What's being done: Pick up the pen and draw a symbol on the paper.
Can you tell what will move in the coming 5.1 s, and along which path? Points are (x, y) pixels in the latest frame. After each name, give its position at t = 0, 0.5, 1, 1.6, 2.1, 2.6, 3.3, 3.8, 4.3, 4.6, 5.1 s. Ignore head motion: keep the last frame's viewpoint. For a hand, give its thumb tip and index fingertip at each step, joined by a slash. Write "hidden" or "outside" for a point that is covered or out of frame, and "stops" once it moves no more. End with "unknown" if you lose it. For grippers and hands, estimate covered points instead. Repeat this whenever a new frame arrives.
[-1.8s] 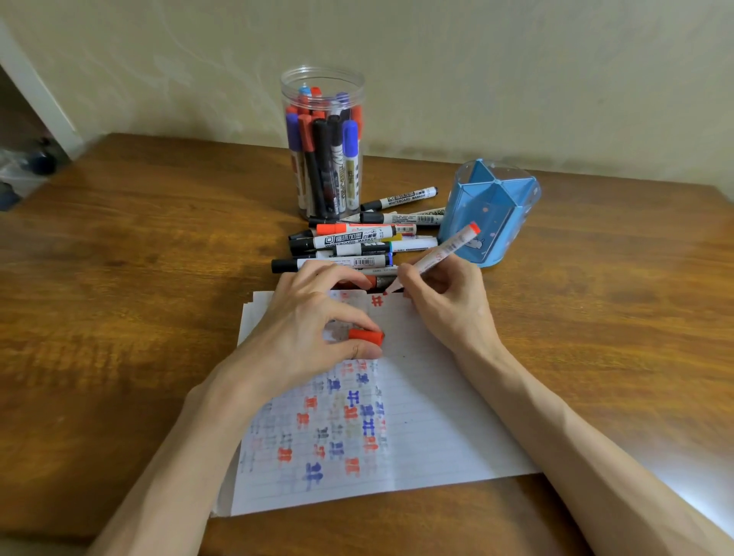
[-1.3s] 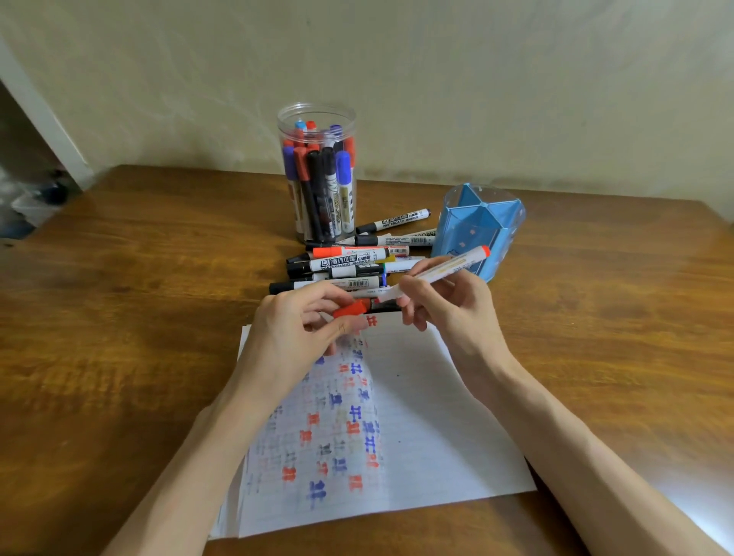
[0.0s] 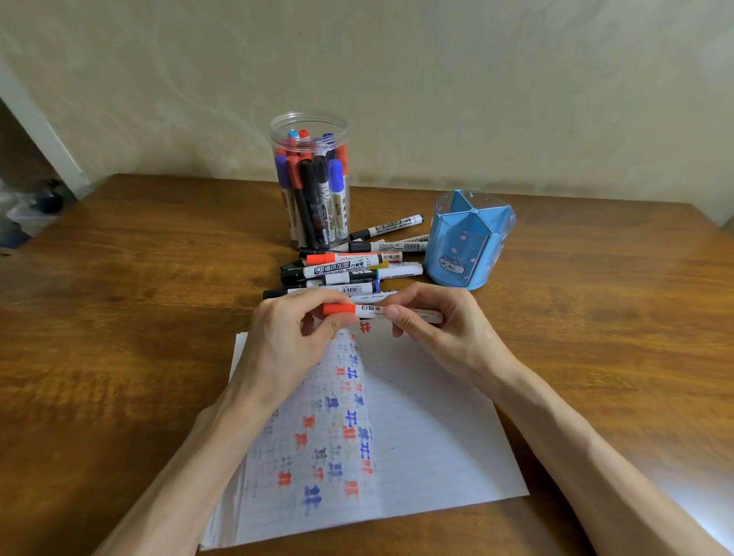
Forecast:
white marker with red cap: (382, 312) (397, 200) (450, 214) (450, 222) stops
black marker with red cap: (374, 310) (374, 310) (374, 310) (384, 303) (394, 288) (434, 277) (428, 284) (417, 292) (421, 290) (418, 292) (417, 297)
left hand: (352, 317)/(354, 297) (375, 187)/(378, 179) (452, 202)/(446, 183) (376, 312)/(377, 281) (371, 318)/(368, 285) (345, 301)/(348, 280) (349, 308)/(349, 286) (351, 311)/(351, 290) stops
right hand: (389, 311)/(386, 314) (399, 302)/(413, 276) (401, 307)/(407, 288) (414, 294)/(416, 288) (411, 275)/(402, 285) (416, 276)/(414, 287) (398, 289)/(396, 299) (389, 299)/(389, 303) (395, 295)/(396, 302) (392, 301)/(396, 310) (390, 303)/(392, 310)

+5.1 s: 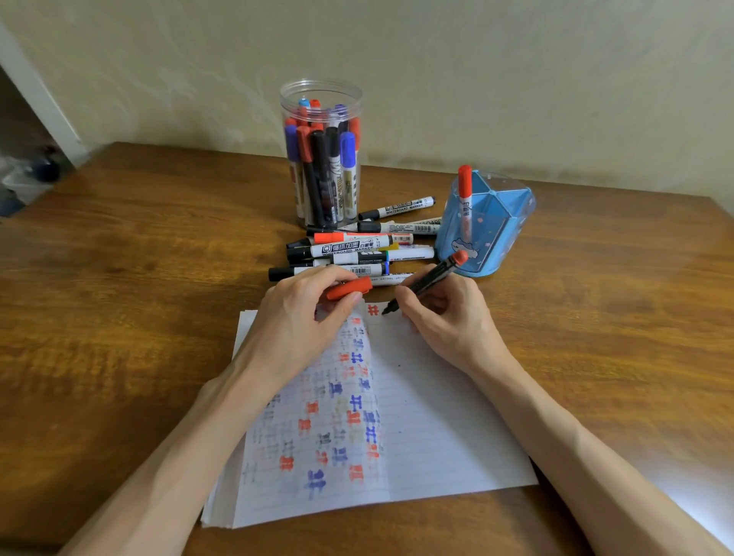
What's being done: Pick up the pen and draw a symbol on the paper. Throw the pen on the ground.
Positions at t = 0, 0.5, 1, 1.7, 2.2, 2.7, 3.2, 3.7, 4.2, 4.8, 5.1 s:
black marker with red cap: (425, 282) (428, 280) (429, 270) (394, 293) (363, 291) (74, 365) outside hidden hidden hidden hidden
white marker with black cap: (329, 271) (329, 271) (329, 271) (329, 271) (329, 271) (329, 271) (329, 271) (329, 271) (329, 271) (352, 262) (393, 287)
left hand: (360, 296)/(359, 273) (362, 297)/(361, 275) (367, 298)/(372, 279) (364, 301)/(372, 273) (364, 277)/(363, 266) (58, 354)/(67, 318) outside (18, 477)/(46, 442) (334, 260)/(345, 244) (356, 267)/(359, 250) (410, 297)/(407, 260)
right hand: (400, 286)/(402, 293) (406, 287)/(405, 295) (409, 271)/(409, 276) (396, 299)/(396, 290) (371, 314)/(367, 295) (251, 348)/(222, 347) outside (218, 326)/(184, 328) (349, 405)/(336, 385) (397, 318)/(395, 298) (416, 285)/(410, 277)

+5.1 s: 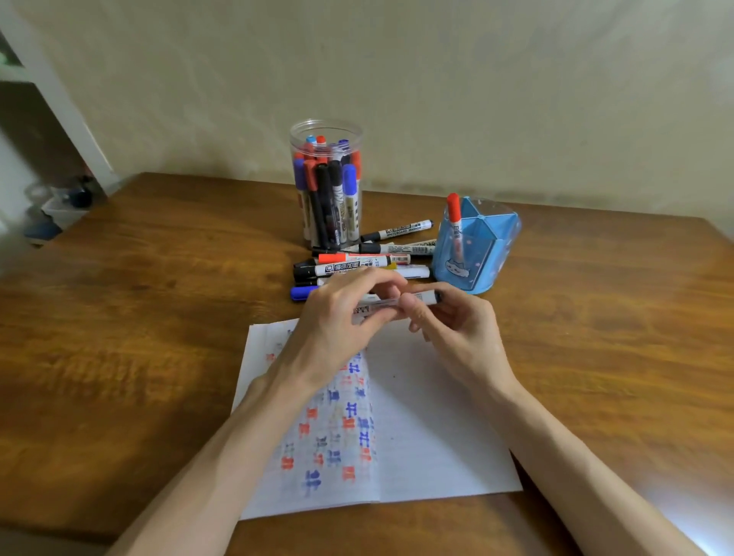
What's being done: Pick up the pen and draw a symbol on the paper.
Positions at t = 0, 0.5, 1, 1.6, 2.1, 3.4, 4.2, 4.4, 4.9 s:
white marker with black cap: (388, 304) (424, 295) (436, 287) (485, 286) (435, 293) (436, 296) (437, 294) (442, 294) (428, 294)
left hand: (403, 313)/(400, 279) (393, 315)/(388, 288) (383, 302)/(387, 304) (339, 280)/(347, 275) (364, 297)/(367, 285) (363, 293)/(365, 284) (357, 289)/(364, 283) (359, 300)/(366, 283) (365, 320)/(366, 297)
right hand: (407, 301)/(403, 294) (412, 291)/(404, 306) (424, 280)/(416, 308) (453, 276)/(448, 300) (401, 297)/(400, 309) (403, 302)/(402, 310) (401, 308)/(401, 316) (406, 305)/(404, 308) (408, 296)/(413, 295)

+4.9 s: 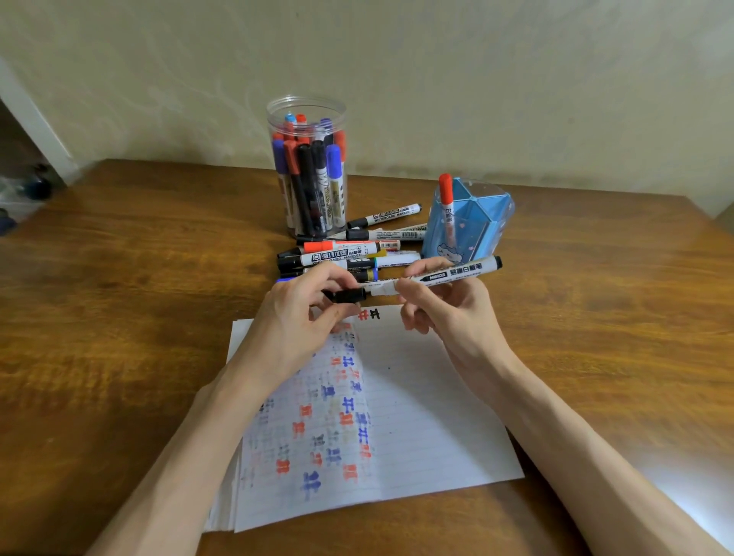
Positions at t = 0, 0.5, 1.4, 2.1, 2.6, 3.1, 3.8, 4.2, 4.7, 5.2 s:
white marker with black cap: (422, 280) (395, 290) (393, 293) (367, 262) (458, 166) (452, 212) stops
white marker with black cap: (372, 286) (372, 286) (372, 286) (372, 286) (372, 286) (372, 286) (359, 286) (395, 283) (427, 282) (440, 279)
left hand: (357, 310)/(357, 286) (350, 302)/(355, 279) (351, 290)/(356, 275) (339, 240)/(337, 221) (451, 131)/(453, 108) (434, 204)/(434, 160) (355, 286)/(347, 276) (380, 289)/(379, 278) (395, 308)/(390, 282) (387, 302)/(393, 301)
right hand: (402, 283)/(407, 281) (414, 282)/(407, 287) (407, 294)/(400, 291) (406, 295)/(388, 288) (429, 294)/(417, 283) (467, 273)/(472, 263) (431, 290)/(428, 280) (401, 285)/(398, 293) (409, 276)/(403, 292) (419, 280)/(413, 290)

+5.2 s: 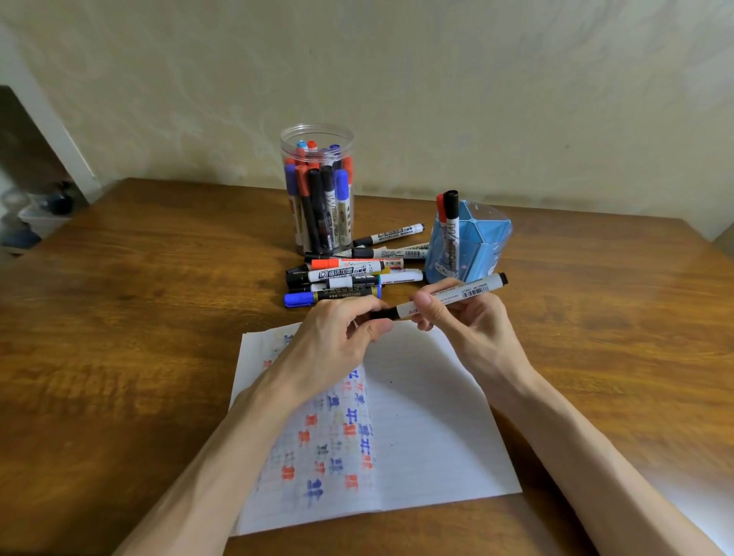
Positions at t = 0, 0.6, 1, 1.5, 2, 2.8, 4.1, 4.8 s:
white marker with black cap: (440, 297) (433, 299) (439, 297) (445, 293) (438, 297) (436, 299) (446, 296) (425, 301)
left hand: (389, 318)/(395, 317) (397, 321)/(394, 311) (392, 311)/(397, 321) (374, 301)/(380, 308) (367, 310)/(368, 313) (369, 313)/(369, 309) (363, 310)/(370, 295) (371, 316)/(374, 298)

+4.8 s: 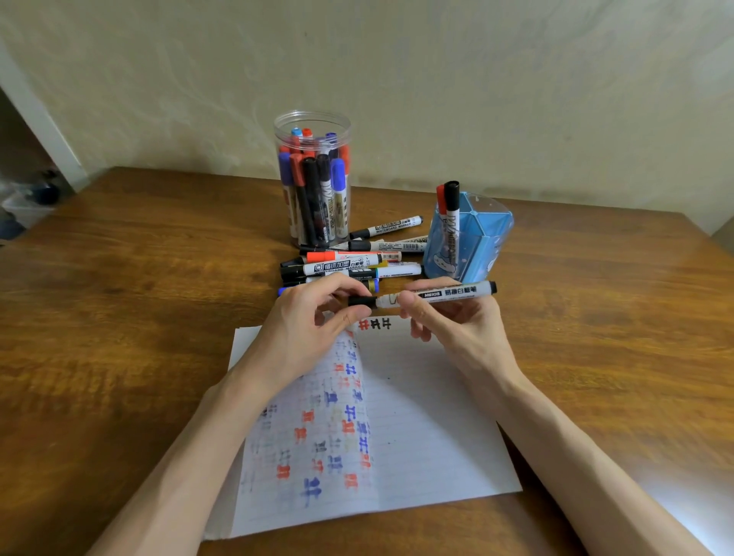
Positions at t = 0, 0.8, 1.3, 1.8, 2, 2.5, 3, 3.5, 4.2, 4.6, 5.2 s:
white marker with black cap: (424, 296) (398, 312) (418, 251) (466, 195) (474, 220) (466, 230) stops
white marker with black band and white cap: (374, 272) (374, 272) (374, 272) (374, 272) (374, 272) (374, 272) (374, 272) (372, 282) (435, 289) (453, 283) (444, 286)
left hand: (369, 311)/(372, 293) (349, 306)/(361, 296) (398, 241)/(399, 230) (453, 175)/(459, 150) (466, 198)/(471, 149) (381, 247)/(376, 224) (345, 274)/(331, 253) (343, 281)/(335, 272) (397, 306)/(402, 289) (356, 282)/(360, 278) (371, 298)/(371, 278)
right hand: (409, 297)/(406, 292) (408, 317)/(406, 309) (459, 273)/(466, 269) (465, 283)/(511, 233) (466, 284)/(506, 239) (458, 292)/(467, 266) (447, 299)/(445, 281) (445, 302)/(438, 288) (422, 284)/(415, 311) (435, 284)/(429, 296) (418, 296)/(415, 302)

